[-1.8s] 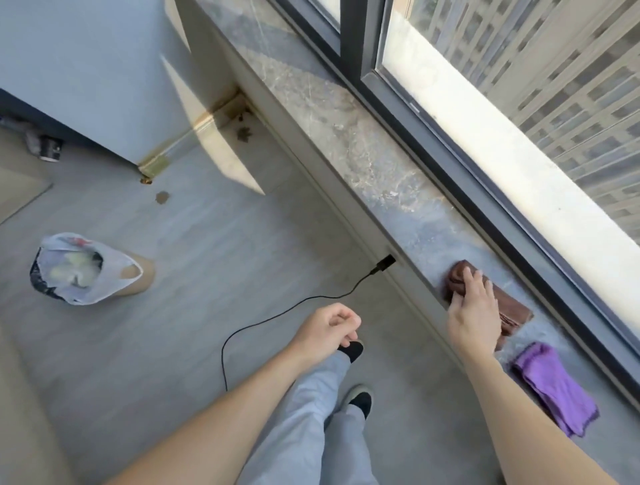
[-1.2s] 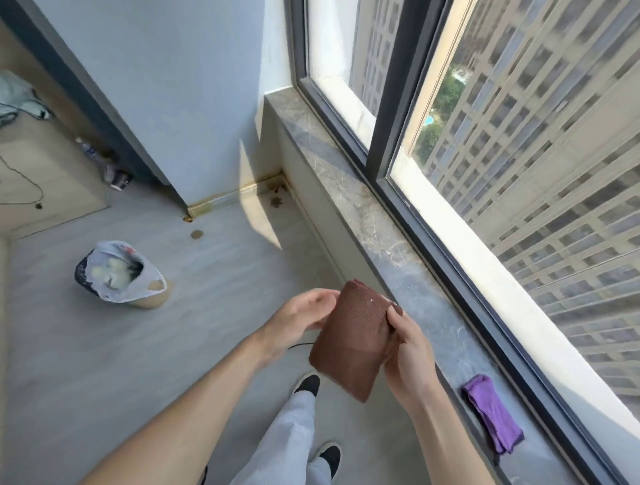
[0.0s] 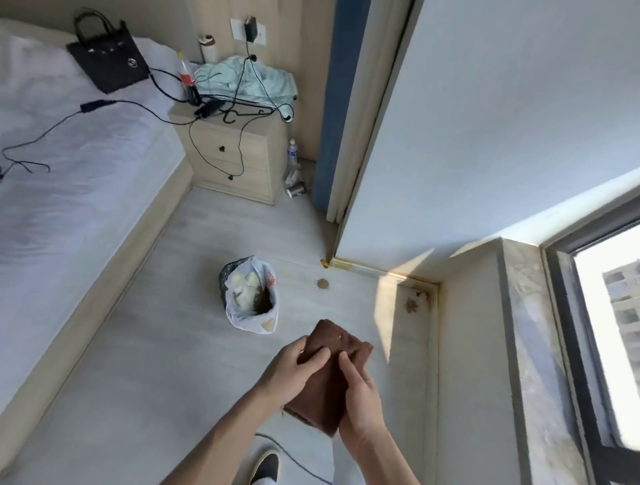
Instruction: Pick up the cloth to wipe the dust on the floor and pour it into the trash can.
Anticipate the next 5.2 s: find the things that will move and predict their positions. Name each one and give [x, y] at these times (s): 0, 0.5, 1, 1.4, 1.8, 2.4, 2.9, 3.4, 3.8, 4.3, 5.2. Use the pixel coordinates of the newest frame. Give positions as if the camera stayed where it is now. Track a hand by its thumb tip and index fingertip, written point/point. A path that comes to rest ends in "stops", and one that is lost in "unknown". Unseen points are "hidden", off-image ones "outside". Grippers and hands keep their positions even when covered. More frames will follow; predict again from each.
brown folded cloth: [326, 378] [342, 273] [331, 266] [337, 285] [312, 270] [282, 279] [279, 280] [282, 289] [300, 293] [293, 300] [362, 295]
left hand: [329, 348]/[327, 354] [335, 255]/[335, 263] [295, 269]/[300, 277] [294, 294]/[297, 299] [291, 303]/[290, 300] [283, 303]/[281, 300] [285, 312]/[284, 309] [281, 328]/[281, 325] [280, 328]/[281, 324] [279, 327]/[279, 323] [302, 301]/[304, 297]
right hand: [337, 358]/[326, 355] [340, 266]/[335, 265] [331, 259]/[330, 259] [335, 281]/[334, 280] [309, 267]/[310, 267] [285, 278]/[283, 282] [282, 278]/[278, 282] [287, 288]/[283, 289] [301, 291]/[300, 295] [299, 305]/[299, 309] [364, 290]/[360, 289]

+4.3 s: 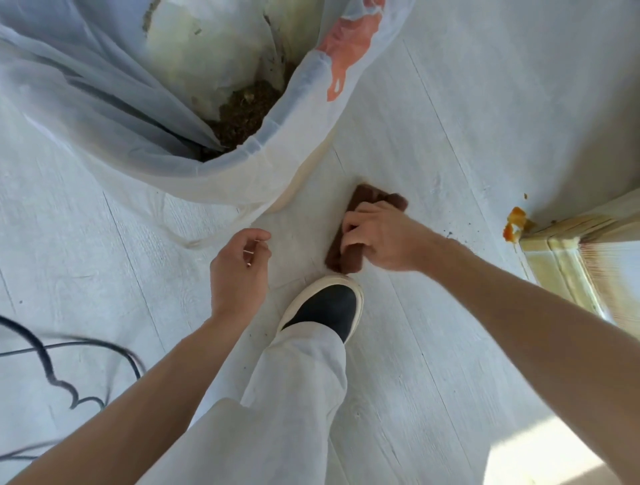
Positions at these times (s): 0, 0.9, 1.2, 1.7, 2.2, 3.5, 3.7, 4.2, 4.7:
brown folded cloth: [358, 222] [529, 411] [512, 343] [513, 315] [496, 275] [449, 240] [460, 197] [525, 286] [478, 281]
left hand: [259, 244]/[270, 237] [375, 251]/[391, 251] [395, 258]/[411, 262] [389, 257]/[405, 259] [381, 252]/[393, 252] [370, 248]/[382, 246] [370, 255]/[382, 253] [375, 262]/[387, 262] [376, 261]/[388, 260]
right hand: [359, 251]/[348, 256] [550, 408]/[544, 393] [537, 342]/[526, 333] [531, 309]/[521, 314] [511, 271]/[508, 274] [472, 245]/[451, 240] [476, 201]/[463, 191] [550, 288]/[527, 281] [496, 272]/[489, 274]

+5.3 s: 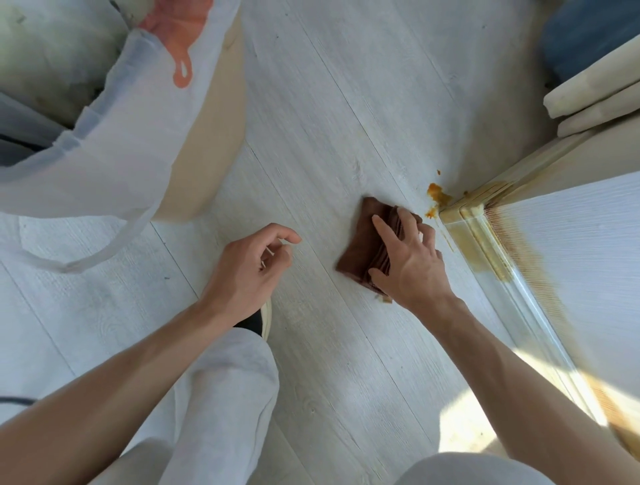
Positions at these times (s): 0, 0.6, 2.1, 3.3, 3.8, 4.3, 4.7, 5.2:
brown folded cloth: [372, 245] [376, 245] outside outside outside outside outside outside
right hand: [372, 272]/[379, 216] [387, 271]/[379, 243] outside outside outside outside outside outside

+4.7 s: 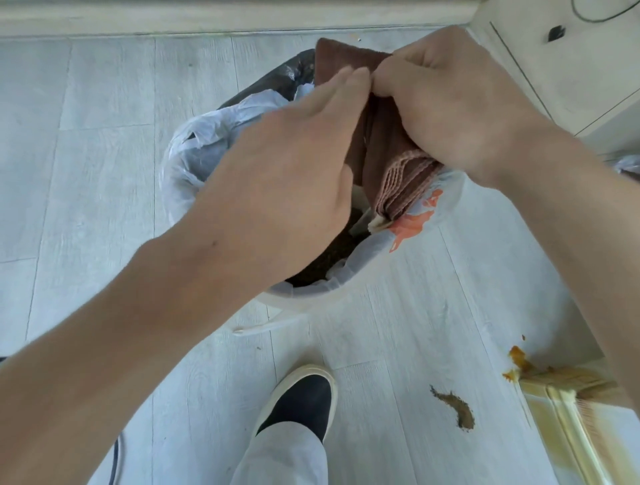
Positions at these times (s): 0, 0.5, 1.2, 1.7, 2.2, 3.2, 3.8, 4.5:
brown folded cloth: [384, 135] [376, 118] [382, 108] [383, 131] [406, 106] [574, 280] [487, 365] [464, 398]
left hand: [321, 154]/[349, 102] [303, 171]/[339, 125] [303, 156]/[354, 150] [288, 161]/[314, 132] [339, 92]/[343, 120] [553, 240]/[584, 256] [497, 344]/[495, 337] [471, 436]/[477, 379]
right hand: [377, 74]/[419, 97] [386, 66]/[431, 96] [404, 47]/[411, 75] [405, 65]/[451, 96] [462, 56]/[454, 84] [617, 247]/[576, 254] [517, 350]/[513, 357] [483, 382]/[439, 377]

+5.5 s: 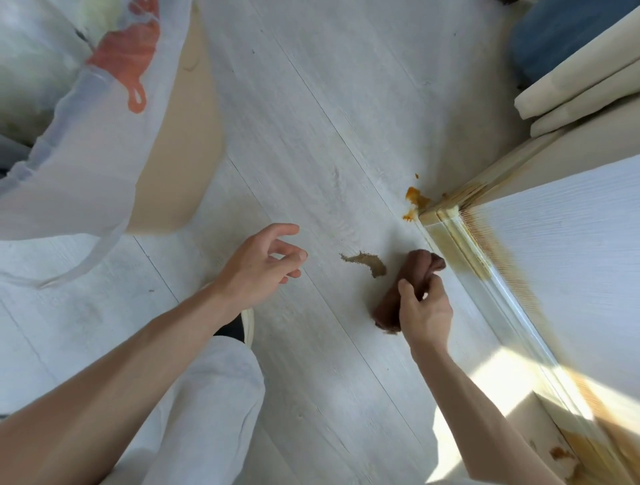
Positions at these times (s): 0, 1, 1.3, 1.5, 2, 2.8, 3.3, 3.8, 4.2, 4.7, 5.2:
brown folded cloth: [404, 288] [373, 266] [351, 258] [350, 259] [346, 259] [371, 265] [256, 169] outside outside outside outside
left hand: [303, 250]/[299, 226] [280, 261]/[279, 237] [276, 253]/[276, 231] [273, 254]/[273, 232] [280, 253]/[280, 230] [274, 225]/[279, 201] unknown
right hand: [406, 282]/[412, 287] [368, 258]/[389, 253] [354, 268]/[373, 237] [357, 288]/[357, 236] [352, 281]/[349, 244] [372, 274]/[380, 260] unknown

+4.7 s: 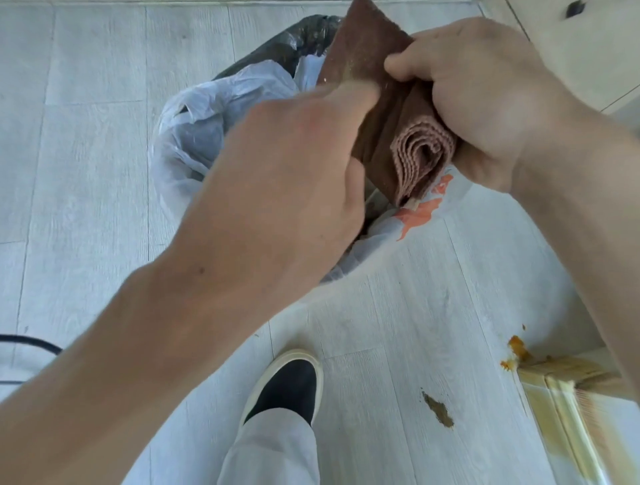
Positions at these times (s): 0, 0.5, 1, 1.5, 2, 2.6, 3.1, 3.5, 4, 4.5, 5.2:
brown folded cloth: [390, 105] [400, 120] [402, 113] [394, 117] [409, 124] [553, 429] [483, 438] [503, 440] [497, 308] [410, 347] [426, 382]
left hand: [329, 151]/[367, 118] [318, 163]/[355, 95] [334, 181]/[395, 151] [316, 165]/[358, 149] [322, 122]/[339, 80] [469, 358]/[514, 329] [400, 378]/[432, 355] [391, 371]/[419, 348] [368, 353]/[393, 333] [350, 344]/[374, 326] [356, 363]/[378, 352]
right hand: [386, 87]/[393, 93] [399, 79]/[400, 105] [411, 83]/[427, 89] [414, 76]/[400, 82] [440, 77]/[450, 97] [593, 437]/[566, 424] [486, 448]/[501, 426] [529, 455]/[513, 434] [514, 306]/[501, 292] [424, 355]/[400, 350] [445, 379]/[420, 379]

